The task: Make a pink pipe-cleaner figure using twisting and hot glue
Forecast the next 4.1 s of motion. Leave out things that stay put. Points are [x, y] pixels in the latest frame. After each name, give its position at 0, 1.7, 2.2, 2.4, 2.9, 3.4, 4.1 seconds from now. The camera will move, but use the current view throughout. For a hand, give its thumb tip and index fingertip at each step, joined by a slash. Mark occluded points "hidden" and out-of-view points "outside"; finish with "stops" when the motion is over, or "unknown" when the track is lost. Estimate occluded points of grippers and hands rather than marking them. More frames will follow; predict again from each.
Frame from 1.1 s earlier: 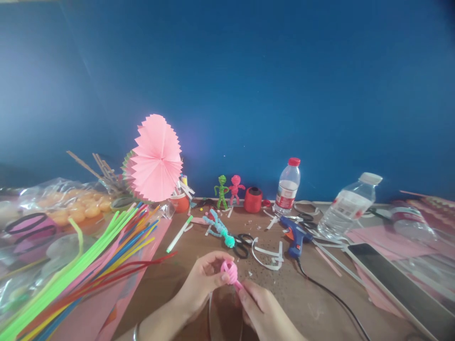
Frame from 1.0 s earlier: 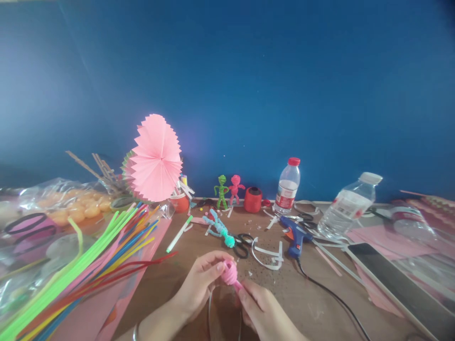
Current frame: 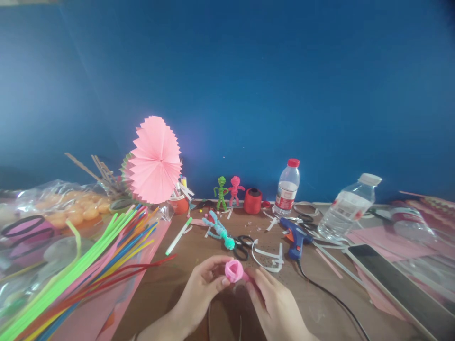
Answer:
pink pipe-cleaner figure with ball head: [235, 272] hidden hidden hidden [223, 271] [218, 266] [221, 263]
single pink pipe cleaner: hidden hidden hidden hidden [214, 230] [280, 297] [300, 287]
right hand: [251, 281]/[243, 279] [122, 256]/[112, 259] [112, 240]/[117, 243] [118, 238]/[113, 242] [246, 237]/[240, 239] [300, 286]/[283, 281] [264, 318]/[262, 338]

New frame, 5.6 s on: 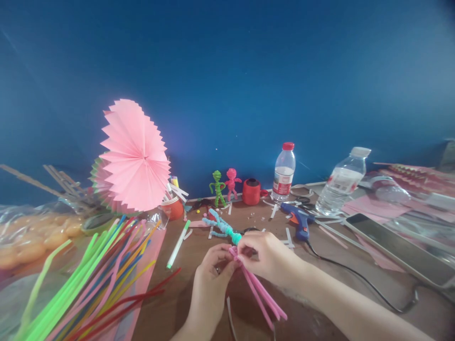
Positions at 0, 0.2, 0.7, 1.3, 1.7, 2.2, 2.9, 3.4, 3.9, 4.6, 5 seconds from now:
pink pipe-cleaner figure with ball head: [243, 267] [243, 268] [242, 267] [241, 265] [240, 265] [238, 264] [230, 257] stops
single pink pipe cleaner: hidden hidden hidden [305, 278] [304, 283] hidden hidden [247, 278] [246, 279] [288, 262] [288, 262]
left hand: [238, 260]/[237, 263] [238, 261]/[236, 262] [235, 259]/[238, 263] [233, 255]/[235, 261] [234, 256]/[234, 255] [233, 252]/[231, 260] [232, 252]/[226, 246] [233, 254]/[229, 252] [234, 254]/[228, 250] [235, 254]/[221, 250] [235, 256]/[220, 249]
right hand: [245, 255]/[240, 261] [246, 255]/[242, 261] [247, 257]/[241, 262] [248, 243]/[247, 245] [245, 249]/[244, 252] [249, 251]/[242, 256] [249, 250]/[245, 252] [240, 252]/[234, 255] [241, 254]/[233, 258] unknown

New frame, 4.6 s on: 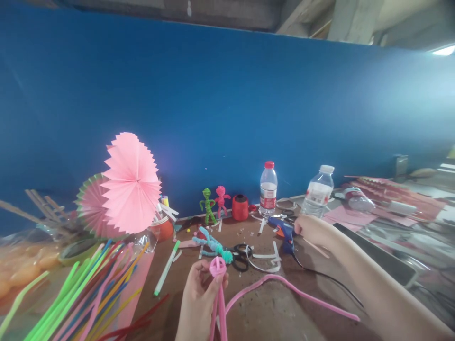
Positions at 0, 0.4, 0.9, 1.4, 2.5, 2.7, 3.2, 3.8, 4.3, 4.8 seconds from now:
blue hot glue gun: [284, 231] [284, 230] [285, 230] [285, 230] [293, 213] [295, 208] [293, 194] [279, 218] [272, 224] [274, 223]

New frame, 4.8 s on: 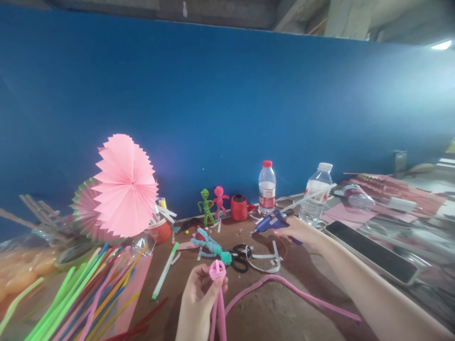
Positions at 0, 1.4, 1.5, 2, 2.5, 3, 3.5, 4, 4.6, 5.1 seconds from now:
blue hot glue gun: [272, 223] [271, 271] [271, 272] [272, 275] [279, 250] [280, 238] [280, 235] [278, 237] [282, 248] [272, 273]
left hand: [224, 277]/[210, 273] [224, 275]/[219, 276] [225, 276]/[219, 276] [225, 276]/[218, 277] [224, 277]/[216, 275] [224, 274]/[216, 276] [224, 274]/[214, 275] [224, 275]/[214, 274] [224, 274]/[214, 274] [226, 279]/[220, 278]
right hand: [277, 231]/[280, 234] [260, 285]/[261, 279] [260, 283]/[261, 278] [261, 285]/[263, 279] [266, 257]/[271, 272] [271, 243]/[278, 259] [272, 240]/[275, 253] [269, 244]/[267, 250] [268, 258]/[269, 260] [263, 283]/[264, 273]

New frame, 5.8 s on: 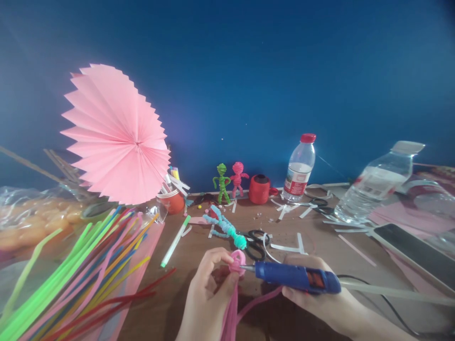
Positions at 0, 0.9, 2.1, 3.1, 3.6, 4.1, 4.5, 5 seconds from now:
blue hot glue gun: [297, 277] [299, 279] [300, 270] [302, 271] [302, 271] [302, 271] [300, 270] [299, 267]
left hand: [239, 271]/[234, 269] [240, 270]/[235, 270] [240, 266]/[229, 259] [242, 268]/[232, 261] [241, 265]/[231, 259] stops
right hand: [285, 285]/[288, 276] [286, 291]/[293, 293] [287, 284]/[283, 263] [288, 283]/[289, 266] [287, 284]/[288, 268] [287, 283]/[292, 275] [297, 287]/[283, 260] [299, 280]/[282, 254]

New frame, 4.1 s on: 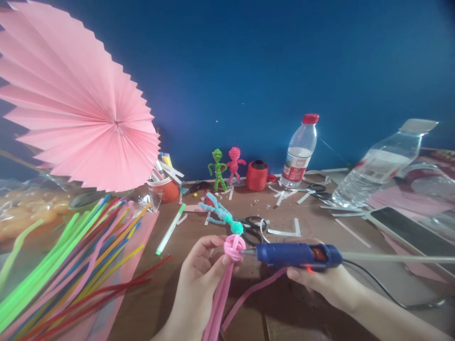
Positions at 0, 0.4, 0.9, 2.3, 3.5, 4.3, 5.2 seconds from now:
right hand: [283, 268]/[288, 259] [293, 271]/[279, 245] [295, 264]/[278, 240] [280, 262]/[277, 245] [280, 262]/[279, 250] [285, 272]/[278, 253] [282, 277]/[282, 257]

